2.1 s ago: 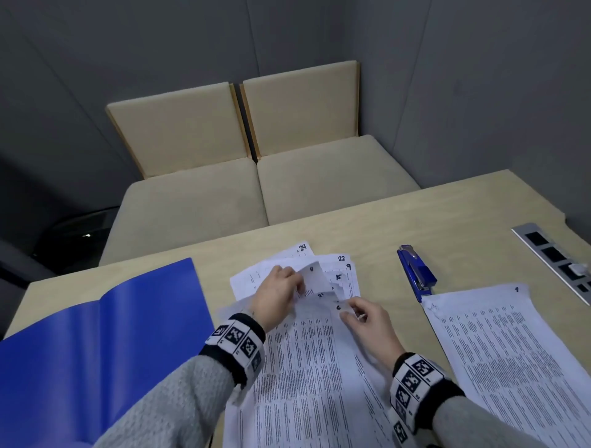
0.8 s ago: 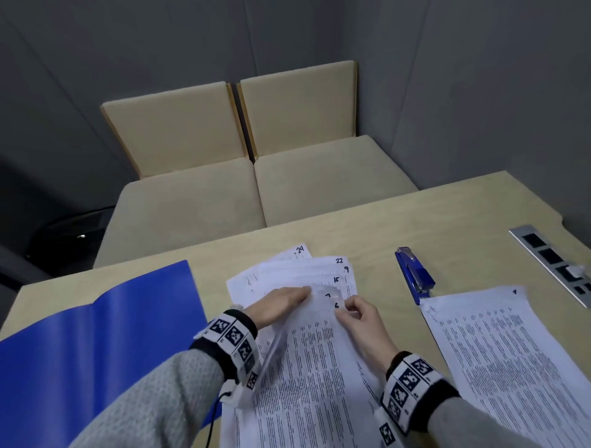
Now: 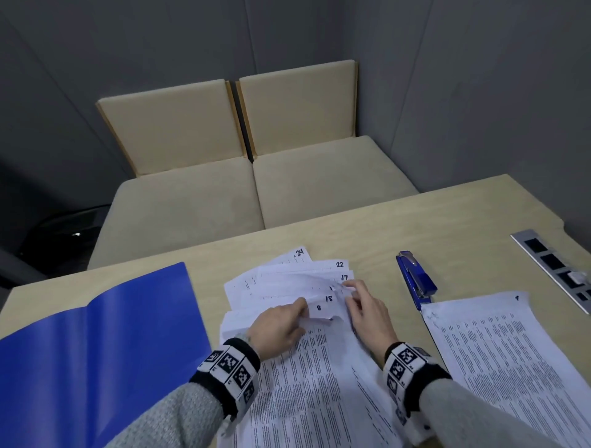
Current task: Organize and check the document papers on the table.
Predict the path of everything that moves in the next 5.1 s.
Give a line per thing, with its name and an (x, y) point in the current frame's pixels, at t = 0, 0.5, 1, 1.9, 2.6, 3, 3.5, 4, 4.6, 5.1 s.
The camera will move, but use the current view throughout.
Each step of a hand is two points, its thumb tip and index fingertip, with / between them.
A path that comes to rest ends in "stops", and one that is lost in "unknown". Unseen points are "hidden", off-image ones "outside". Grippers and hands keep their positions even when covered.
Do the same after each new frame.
printed sheets topped by page 6: (300, 383) (300, 398) (310, 421) (307, 398) (306, 402) (306, 401) (305, 401) (307, 403) (305, 401) (301, 389)
printed sheet numbered 9: hidden (340, 280) (329, 285) hidden hidden hidden hidden hidden hidden hidden
printed sheet numbered 10: hidden hidden hidden hidden hidden hidden hidden (310, 314) (309, 320) (278, 289)
left hand: (303, 324)/(303, 313) (298, 325)/(308, 306) (308, 358)/(318, 352) (309, 297)/(307, 289) (312, 317)/(310, 318) (323, 320)/(314, 317) (321, 326)/(316, 317) (297, 307)/(304, 292) (298, 320)/(300, 315) (242, 279)/(265, 256)
right hand: (345, 296)/(343, 298) (387, 246)/(388, 261) (384, 250)/(377, 248) (332, 338)/(336, 334) (334, 343)/(338, 337) (333, 342)/(340, 341) (333, 349)/(342, 347) (345, 360)/(341, 356) (334, 353)/(338, 353) (341, 329)/(342, 328)

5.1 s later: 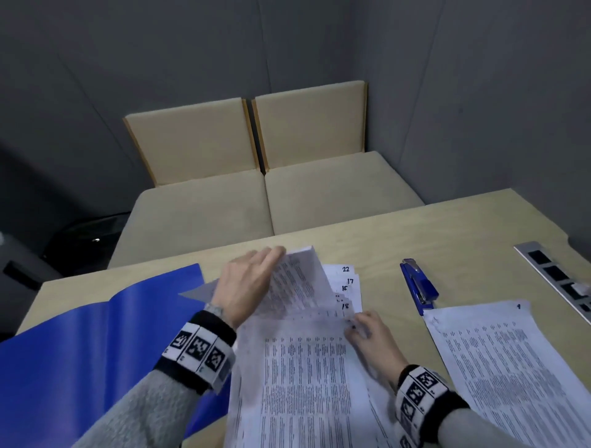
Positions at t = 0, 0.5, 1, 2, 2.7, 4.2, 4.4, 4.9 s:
paper stack topped by page 1: (508, 379) (508, 379) (508, 379) (508, 379) (508, 379) (356, 324) (350, 309) (461, 305)
printed sheets topped by page 6: (305, 383) (307, 314) (309, 280) (300, 245) (298, 202) hidden hidden hidden
printed sheet numbered 10: (286, 285) (259, 201) (318, 187) hidden hidden hidden hidden hidden
left hand: (254, 275)/(275, 253) (223, 134)/(222, 137) (282, 174)/(281, 203) (260, 262)/(262, 258) (265, 217)/(261, 206) (318, 299)/(316, 298) (314, 305)/(313, 293) (319, 329)/(313, 307)
right hand: (344, 328)/(346, 328) (362, 243)/(357, 238) (360, 209)/(370, 221) (340, 229)/(348, 221) (476, 295)/(489, 281) (387, 311)/(384, 301) (374, 300)/(396, 288) (504, 303)/(501, 300)

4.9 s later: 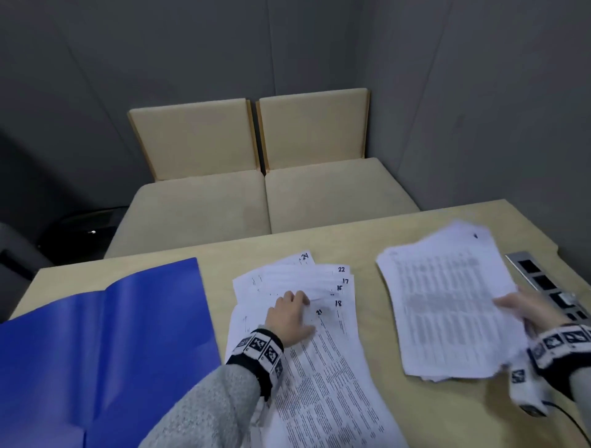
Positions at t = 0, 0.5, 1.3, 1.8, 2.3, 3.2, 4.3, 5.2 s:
paper stack topped by page 1: (451, 305) (487, 350) stops
fanned pile of numbered papers: (309, 360) (309, 360) (311, 367) (310, 373) (310, 371) (308, 371) (306, 360) (306, 367)
left hand: (312, 325)/(307, 304) (302, 322)/(309, 314) (282, 321)/(288, 314) (291, 321)/(291, 321) (291, 316)/(292, 316) (293, 321)/(292, 319) (292, 317)/(294, 322) (320, 329)/(313, 329)
right hand: (493, 308)/(490, 305) (508, 329)/(531, 315) (351, 321)/(349, 317) (355, 338)/(351, 338) (342, 329)/(344, 322) (337, 331)/(350, 315) (332, 329)/(336, 314) (337, 341)/(338, 335)

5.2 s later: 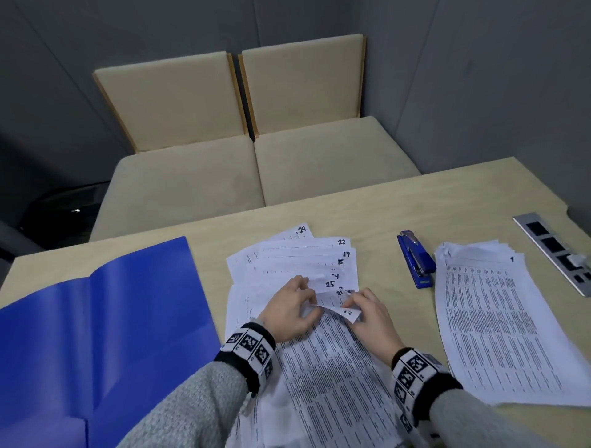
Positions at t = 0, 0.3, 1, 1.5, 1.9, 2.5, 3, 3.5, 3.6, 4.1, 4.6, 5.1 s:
fanned pile of numbered papers: (309, 346) (310, 344) (311, 340) (311, 343) (307, 341) (315, 381) (300, 262) stops
printed sheet numbered 11: hidden hidden hidden (311, 262) (293, 245) (274, 277) (314, 363) (321, 378) (321, 379) (321, 380) (320, 385) (317, 383)
left hand: (322, 308)/(314, 307) (321, 282)/(317, 289) (310, 266)/(310, 268) (304, 261)/(303, 261) (287, 220)/(283, 222) (236, 196)/(237, 204) (321, 286)/(320, 292) (306, 277)/(308, 287) (306, 288)/(311, 287) (318, 296)/(315, 297) (304, 283)/(299, 282) (292, 305)/(299, 299)
right hand: (340, 318)/(341, 312) (342, 316)/(342, 311) (338, 321)/(342, 316) (345, 335)/(344, 329) (337, 323)/(343, 320) (349, 291)/(342, 297) (348, 292)/(342, 300) (337, 326)/(344, 321) (338, 327)/(343, 323) (338, 329)/(344, 323) (348, 334)/(341, 332) (336, 330)/(340, 327)

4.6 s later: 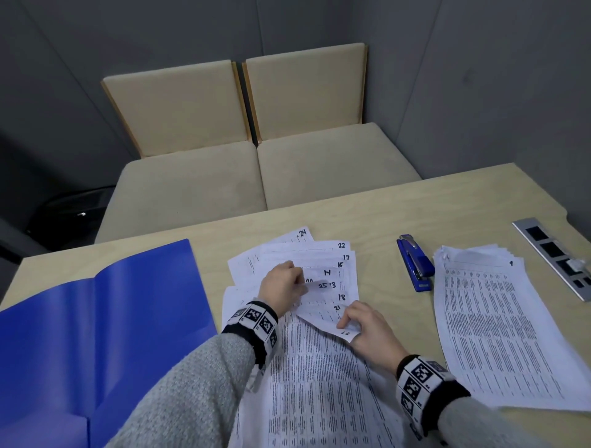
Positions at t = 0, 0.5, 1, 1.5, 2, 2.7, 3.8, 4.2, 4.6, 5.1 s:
printed sheet numbered 11: (319, 386) (315, 384) (317, 384) (314, 378) (310, 367) (308, 366) (327, 368) (315, 368) (314, 367) (314, 374)
printed sheet numbered 12: hidden hidden (313, 285) (310, 287) (279, 261) (231, 199) (248, 299) (305, 288) (306, 294) hidden
left hand: (304, 285)/(299, 285) (292, 307)/(298, 301) (313, 285)/(300, 297) (300, 293)/(302, 295) (262, 247)/(279, 219) (165, 168)/(177, 156) (245, 228)/(257, 230) (296, 285)/(303, 285) (297, 285)/(305, 283) (309, 276)/(311, 289)
right hand: (347, 336)/(339, 333) (335, 332)/(338, 328) (331, 330)/(338, 327) (333, 321)/(339, 320) (335, 307)/(343, 320) (340, 305)/(334, 299) (369, 303)/(369, 296) (338, 314)/(341, 315) (335, 314)/(336, 292) (330, 319)/(336, 318)

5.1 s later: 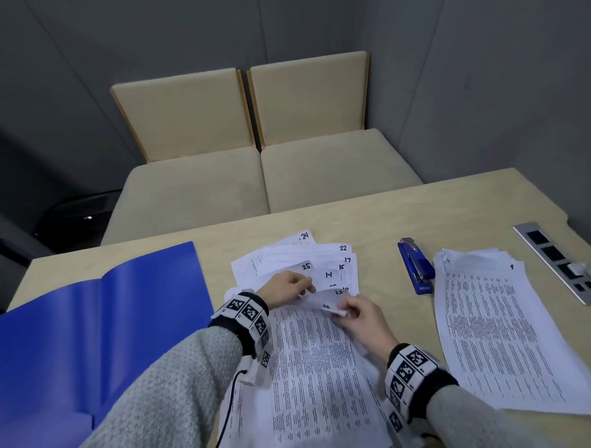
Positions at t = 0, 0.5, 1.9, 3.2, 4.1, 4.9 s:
printed sheet numbered 11: (316, 374) (320, 373) (321, 364) (317, 361) (319, 350) (322, 354)
printed sheet numbered 14: (323, 278) (323, 278) (321, 280) (260, 264) (292, 252) hidden
left hand: (310, 278)/(313, 290) (308, 268)/(304, 267) (307, 272)/(311, 274) (251, 208)/(254, 197) (309, 280)/(297, 274) (313, 289)/(324, 261)
right hand: (332, 320)/(337, 319) (334, 315)/(337, 314) (341, 309)/(345, 307) (353, 297)/(349, 286) (338, 288)/(345, 287) (327, 296)/(335, 280)

